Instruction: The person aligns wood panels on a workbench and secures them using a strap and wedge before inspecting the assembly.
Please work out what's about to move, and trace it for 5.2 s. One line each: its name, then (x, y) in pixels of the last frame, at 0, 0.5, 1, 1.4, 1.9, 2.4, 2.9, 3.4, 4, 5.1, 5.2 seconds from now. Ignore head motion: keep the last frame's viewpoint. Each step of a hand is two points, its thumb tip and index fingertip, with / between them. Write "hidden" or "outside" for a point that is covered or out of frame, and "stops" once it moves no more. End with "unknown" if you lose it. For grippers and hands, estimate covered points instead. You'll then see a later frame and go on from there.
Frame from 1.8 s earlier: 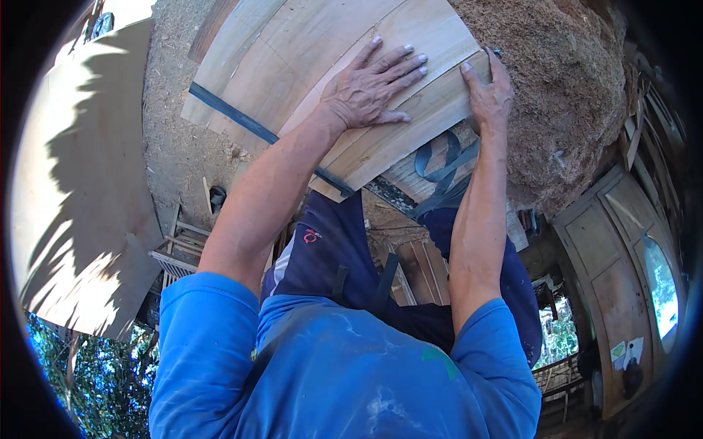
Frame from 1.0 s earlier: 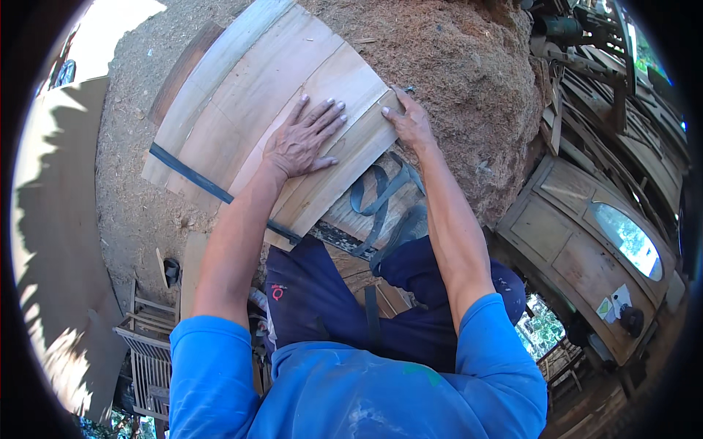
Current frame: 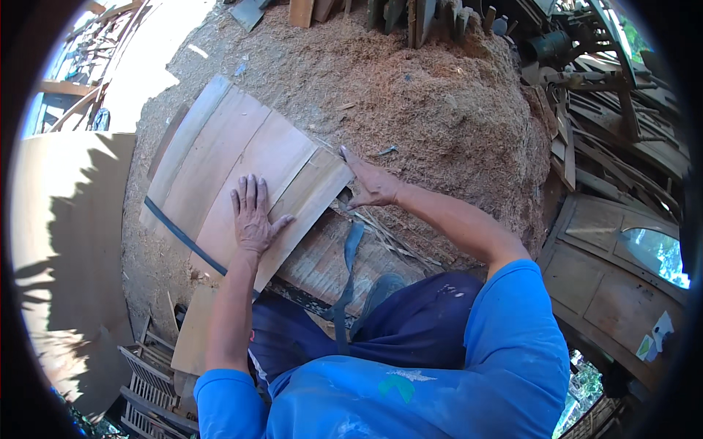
curved wooden plank panel: (242, 176) (238, 178) (238, 182) (238, 185) (239, 176) (223, 177) (226, 173) (222, 182) (235, 164) (222, 154) (222, 154)
long black rubber strap: (350, 258) (350, 258) (350, 258) (350, 258) (350, 258) (350, 258) (350, 258) (350, 258) (350, 258) (382, 96) outside
right hand: (349, 207)/(346, 147) (341, 197)/(341, 156) (198, 92)/(226, 65) (210, 91)/(218, 79) (210, 83)/(227, 57) (343, 196)/(294, 164) (332, 189)/(294, 169) (324, 192)/(291, 171) (328, 192)/(293, 169) outside outside

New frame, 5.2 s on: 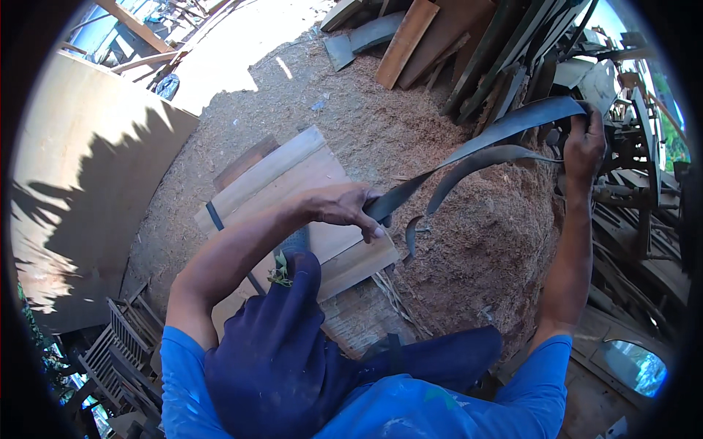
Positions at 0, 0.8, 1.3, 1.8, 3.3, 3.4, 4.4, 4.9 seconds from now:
long black rubber strap: (494, 132) (328, 113) (311, 133) (358, 143) (377, 289) (376, 290) (357, 185) (350, 200)
left hand: (383, 238)/(383, 226) (297, 122)/(295, 116) (280, 127)/(278, 129) (307, 142)/(300, 144) (288, 139)/(287, 140) (290, 141)/(288, 142) (307, 150)/(303, 150) (304, 155)/(302, 155)
right hand: (575, 109)/(573, 101) (339, 112)/(336, 96) (323, 136)/(326, 136) (353, 194)/(349, 193) (383, 293)/(387, 297) (382, 295)/(388, 298) (296, 115)/(299, 107) (286, 135)/(292, 132)

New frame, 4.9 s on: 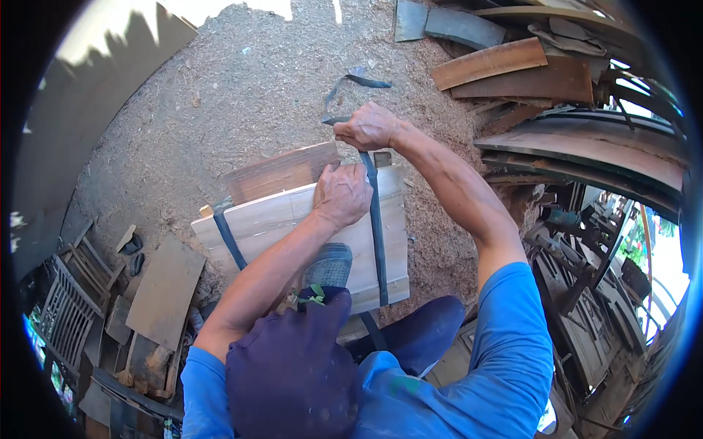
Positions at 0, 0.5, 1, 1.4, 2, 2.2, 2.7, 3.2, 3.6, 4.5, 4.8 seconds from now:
long black rubber strap: (377, 225) (373, 236) (359, 237) (375, 228) (362, 232) (356, 237) (383, 253) (384, 263) (386, 242) (376, 237) (368, 248)
left hand: (364, 184)/(358, 179) (364, 171)/(358, 165) (356, 157)/(346, 149) (364, 144)/(352, 136) (355, 145)/(343, 136) (344, 148)/(334, 140) (354, 161)/(347, 163) (362, 171)/(355, 172) (371, 183)/(365, 171) (363, 159)/(355, 157) (368, 182)/(356, 169)
right hand: (342, 137)/(348, 133) (343, 150)/(338, 155) (403, 231)/(395, 244) (372, 274)/(368, 271) (369, 294)/(369, 289) (372, 300)/(365, 305) (409, 326)/(412, 322) (447, 296)/(453, 289) (381, 162)/(381, 151) (348, 133)/(353, 139) (360, 173)/(350, 180)

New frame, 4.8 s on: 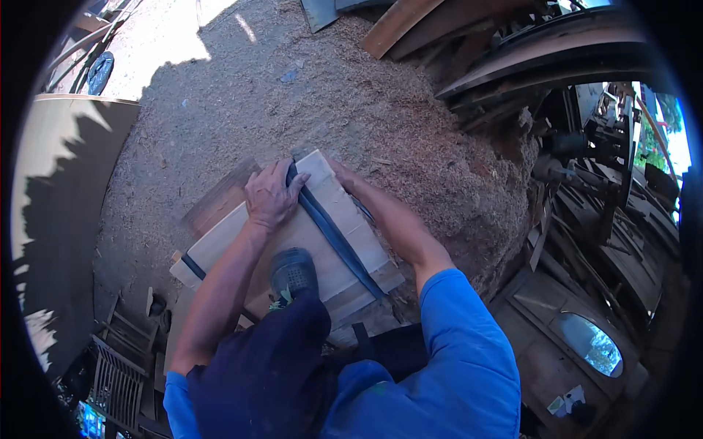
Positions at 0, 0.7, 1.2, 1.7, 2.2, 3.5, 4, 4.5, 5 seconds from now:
long black rubber strap: (336, 241) (326, 239) (324, 247) (313, 233) (312, 227) (312, 220) (303, 206) (306, 210) (319, 228)
left hand: (303, 177)/(291, 169) (296, 159)/(273, 159) (355, 243)/(361, 203) (387, 277)/(372, 245) (387, 279)/(371, 249) (373, 288)/(373, 276) (368, 286)/(367, 277) (376, 290)/(376, 283) (359, 296)/(362, 286)
right hand: (309, 170)/(304, 180) (364, 224)/(362, 231) (358, 221)/(352, 226) (361, 242)/(354, 231) (368, 268)/(361, 268) (367, 288)/(366, 285) (373, 290)/(373, 281) (377, 300)/(383, 287) (372, 290)/(374, 282)

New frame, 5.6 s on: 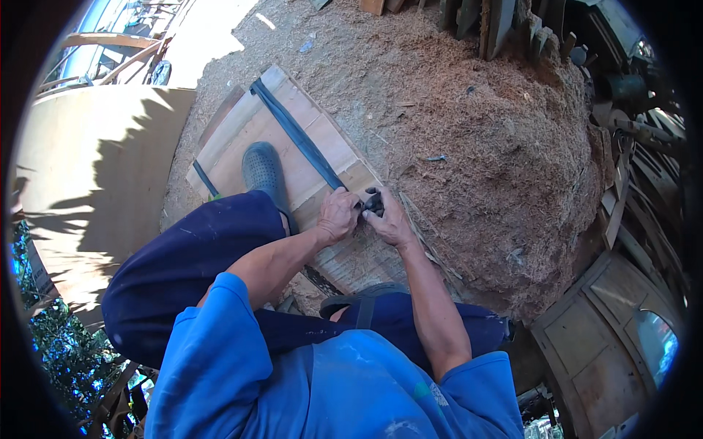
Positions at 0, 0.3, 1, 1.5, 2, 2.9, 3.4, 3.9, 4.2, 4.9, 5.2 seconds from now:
long black rubber strap: (299, 137) (304, 137) (303, 139) (302, 140) (309, 142) (311, 152) (308, 152) (314, 148) (307, 142) (297, 140) (302, 132)
left hand: (358, 211)/(356, 209) (357, 207)/(353, 207) (329, 194)/(336, 189) (338, 196)/(345, 190) (345, 201)/(347, 189) (357, 224)/(349, 218) (351, 227)/(344, 227) (344, 214)/(343, 207) (353, 209)/(364, 208) (356, 222)/(359, 217) (362, 216)/(367, 210)
right hand: (367, 213)/(370, 192) (366, 209)/(364, 201) (357, 201)/(361, 199) (355, 206)/(355, 203) (352, 205)/(352, 199) (366, 204)/(359, 190) (365, 216)/(366, 212) (350, 212)/(348, 217) (354, 212)/(350, 211) (362, 220)/(362, 227) (363, 214)/(364, 221)

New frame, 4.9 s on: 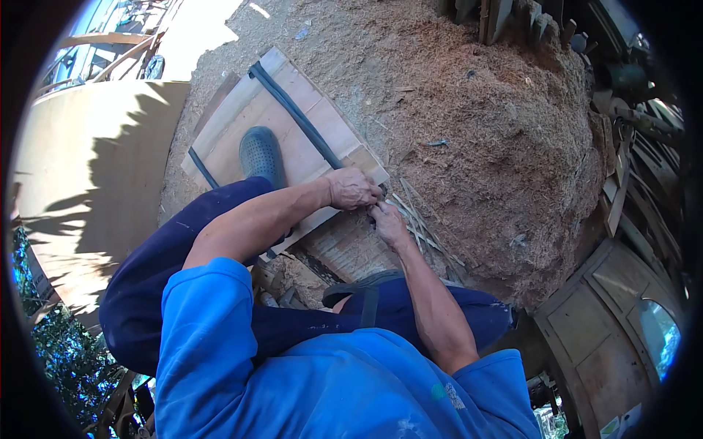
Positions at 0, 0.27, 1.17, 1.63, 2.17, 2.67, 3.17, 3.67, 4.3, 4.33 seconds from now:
curved wooden plank panel: (283, 137) (283, 137) (283, 137) (283, 137) (257, 151) (284, 147) (294, 147) (300, 141) (298, 156) (293, 158)
left hand: (362, 206)/(365, 201) (368, 200)/(373, 193) (340, 205)/(324, 191) (330, 223)/(314, 192) (329, 220)/(308, 180) (349, 220)/(324, 185) (250, 216)/(244, 215) (261, 218)/(268, 213) (277, 242)/(285, 238) (278, 243)/(285, 240)
right hand: (368, 204)/(367, 211) (369, 198)/(369, 206) (362, 157)/(371, 141) (365, 153)/(369, 142) (358, 137)/(363, 131) (373, 144)/(375, 136) (414, 136)/(418, 136) (412, 125)/(412, 133) (307, 197)/(309, 184) (300, 205)/(302, 193)

